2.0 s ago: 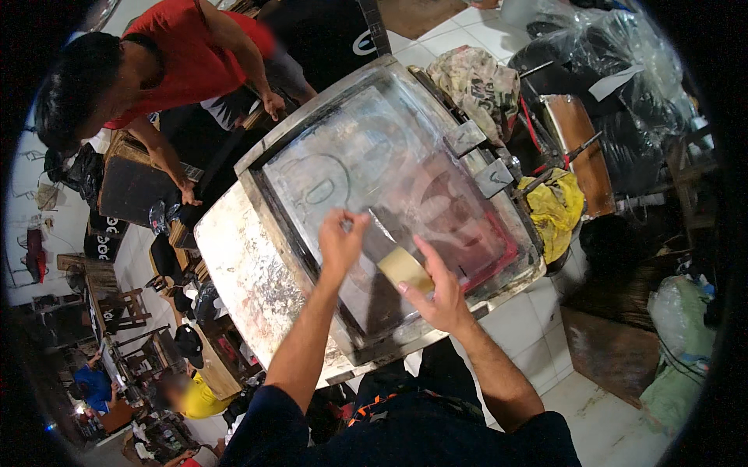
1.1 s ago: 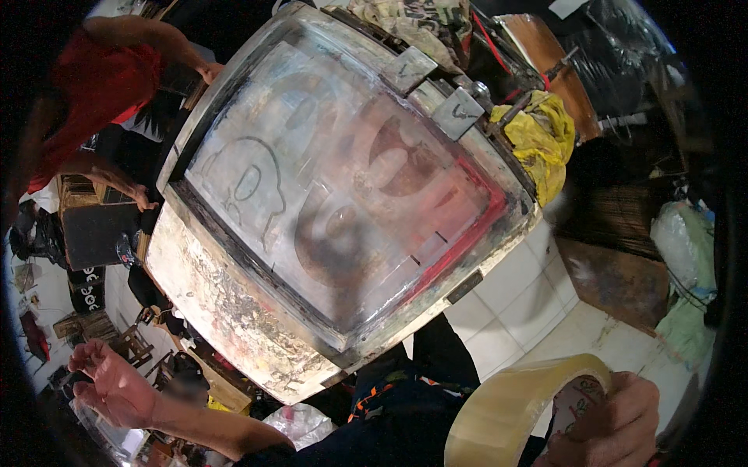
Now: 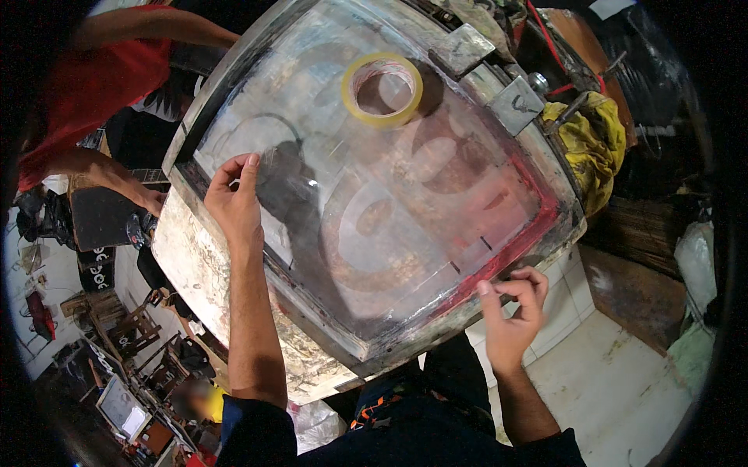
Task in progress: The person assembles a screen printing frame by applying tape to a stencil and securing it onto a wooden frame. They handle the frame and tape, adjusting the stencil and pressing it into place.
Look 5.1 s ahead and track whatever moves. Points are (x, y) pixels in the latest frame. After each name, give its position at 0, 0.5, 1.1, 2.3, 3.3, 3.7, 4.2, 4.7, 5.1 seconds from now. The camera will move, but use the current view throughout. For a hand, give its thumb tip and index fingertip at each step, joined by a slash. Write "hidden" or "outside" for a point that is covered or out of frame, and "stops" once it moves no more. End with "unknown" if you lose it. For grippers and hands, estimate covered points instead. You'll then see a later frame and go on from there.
roll of clear packing tape: (381, 90) (381, 90) (381, 90) (381, 90) (381, 90) (381, 90) (381, 90) (397, 125) (479, 314)
strip of clear tape: (372, 224) (357, 215) (356, 211) (353, 217) (361, 216) (362, 217) (362, 204) hidden hidden
left hand: (251, 158)/(249, 155) (275, 135)/(264, 138) (278, 133)/(266, 138) (419, 262)/(352, 217) (400, 253)/(345, 213) (426, 277)/(374, 227) (343, 183)/(310, 146) (427, 255)/(362, 210) (504, 333)/(423, 293)
right hand: (479, 290)/(492, 293) (436, 299)/(448, 308) (436, 293)/(446, 302) (435, 292)/(447, 301) (430, 301)/(445, 315) (446, 310)/(459, 321) (425, 176)/(427, 150) (430, 156)/(408, 133) (498, 297)/(473, 270)

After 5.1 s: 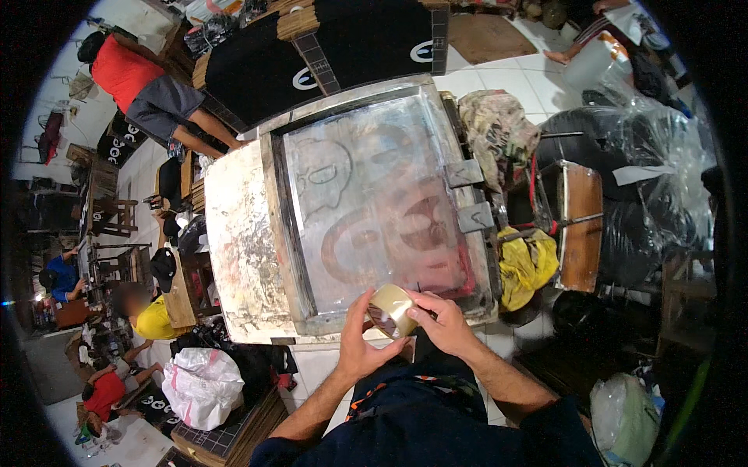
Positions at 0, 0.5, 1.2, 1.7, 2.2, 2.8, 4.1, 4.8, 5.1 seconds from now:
roll of clear packing tape: (393, 311) (384, 369) (471, 182) (507, 186) (389, 136) (381, 126) stops
strip of clear tape: hidden hidden (406, 206) hidden hidden hidden (392, 179) stops
left hand: (404, 342)/(369, 288) (394, 386)/(362, 342) (353, 212)/(354, 217) (230, 364)/(221, 355) (224, 327)/(228, 336) (259, 275)/(267, 268) (342, 199)/(322, 188) (346, 203)/(327, 193) (342, 205)/(324, 194)
right hand: (409, 310)/(402, 290) (413, 362)/(408, 355) (475, 196)/(447, 165) (552, 232)/(541, 214) (406, 162)/(385, 143) (489, 252)/(495, 234) (448, 164)/(451, 153) (438, 160)/(432, 144) (435, 161)/(429, 145)

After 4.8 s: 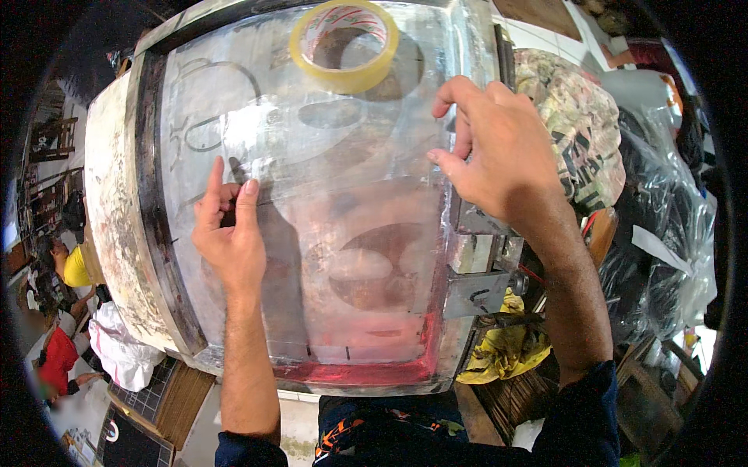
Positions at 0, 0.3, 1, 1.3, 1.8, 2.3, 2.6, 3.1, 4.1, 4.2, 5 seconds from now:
roll of clear packing tape: (344, 46) (344, 46) (344, 46) (344, 46) (344, 46) (344, 46) (344, 46) (344, 46) (344, 50) (344, 49) (612, 212)
left hand: (250, 185)/(221, 161) (243, 186)/(216, 162) (246, 189)/(221, 165) (253, 188)/(224, 163) (254, 189)/(225, 164) (254, 190)/(224, 163) (258, 191)/(228, 164) (251, 187)/(213, 169) (377, 221)/(378, 161) (332, 216)/(324, 157) (339, 198)/(327, 140)
right hand: (446, 146)/(446, 113) (438, 146)/(439, 113) (437, 147)/(439, 117) (442, 157)/(442, 119) (440, 152)/(442, 117) (440, 153)/(441, 115) (441, 152)/(443, 116) (440, 155)/(442, 119) (388, 91)/(377, 46) (384, 86)/(374, 50) (591, 263)/(596, 233)

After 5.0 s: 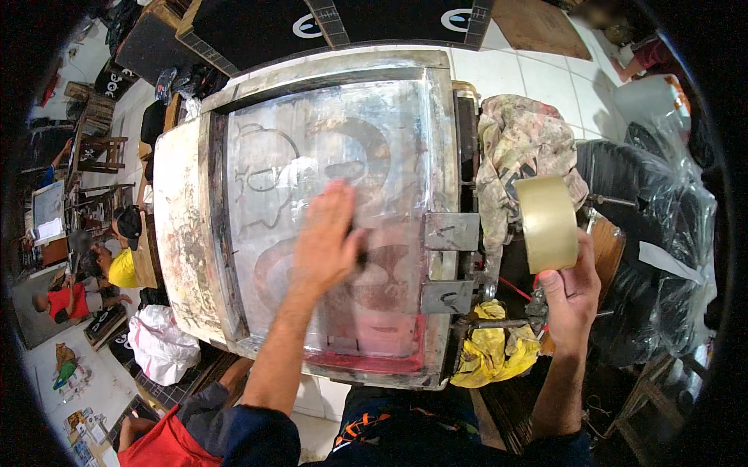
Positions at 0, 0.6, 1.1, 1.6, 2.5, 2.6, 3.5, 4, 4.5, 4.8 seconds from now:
roll of clear packing tape: (547, 223) (429, 254) (400, 248) (378, 251) (472, 199) (505, 257) (367, 275) (367, 283) stops
strip of clear tape: hidden hidden hidden hidden (333, 223) (306, 243) (131, 391) (155, 333) (190, 271) (244, 215)
left hand: (356, 228)/(346, 186) (457, 315)/(378, 206) (423, 297)/(349, 208) (399, 290)/(341, 213) (246, 222)/(248, 222) (162, 297)/(163, 295) (127, 374)/(133, 375) (155, 325)/(126, 332) (128, 314)/(101, 322) (154, 254)/(148, 241)
right hand: (540, 269)/(548, 244) (456, 295)/(444, 264) (448, 267)/(445, 227) (417, 251)/(416, 235) (448, 223)/(447, 190) (494, 337)/(494, 304) (373, 322)/(337, 307) (315, 344)/(296, 248) (285, 260)/(282, 231) (359, 180)/(365, 168)

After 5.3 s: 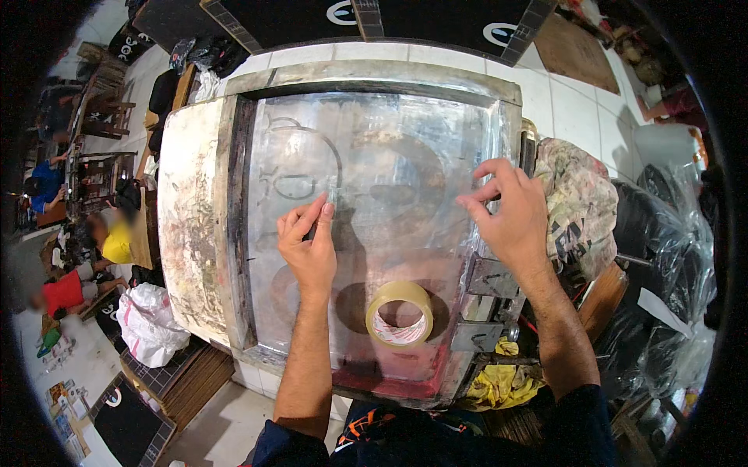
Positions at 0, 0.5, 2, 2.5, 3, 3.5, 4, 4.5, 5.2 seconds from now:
roll of clear packing tape: (399, 313) (399, 313) (399, 313) (399, 313) (410, 330) (472, 344) outside outside outside
strip of clear tape: (395, 193) (395, 195) (413, 200) (408, 197) hidden hidden hidden hidden hidden
left hand: (330, 207)/(324, 195) (333, 212)/(311, 190) (384, 238)/(388, 223) (403, 242)/(414, 207) (421, 228)/(432, 202) (379, 248)/(357, 207) outside outside outside
right hand: (468, 198)/(481, 178) (465, 206)/(477, 184) (460, 204)/(472, 180) (478, 200)/(494, 174) (413, 364)/(420, 297) (477, 393)/(513, 287) outside outside outside

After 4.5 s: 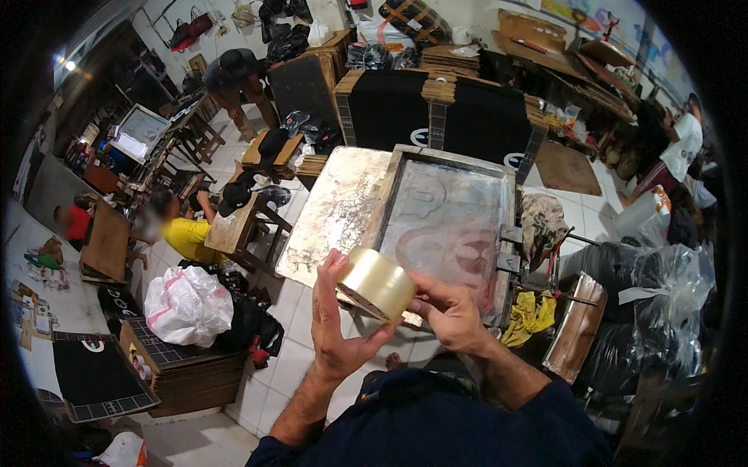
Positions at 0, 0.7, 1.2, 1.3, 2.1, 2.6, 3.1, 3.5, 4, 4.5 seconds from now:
roll of clear packing tape: (375, 284) (390, 289) (431, 265) (433, 257) (395, 284) (405, 317) (442, 324) (449, 333) (447, 332) (421, 297)
left hand: (395, 316)/(324, 263) (404, 327)/(360, 261) (447, 304)/(405, 246) (450, 294)/(405, 237) (413, 318)/(381, 260) (397, 337)/(399, 312) (430, 327)/(430, 323) (436, 334)/(434, 329) (416, 323)/(417, 328) (398, 285)/(398, 286)
right hand: (414, 305)/(398, 276) (419, 305)/(414, 275) (461, 276)/(440, 263) (465, 272)/(443, 257) (419, 292)/(405, 264) (412, 325)/(409, 302) (453, 328)/(443, 309) (461, 335)/(445, 318) (458, 339)/(448, 309) (430, 313)/(430, 279)

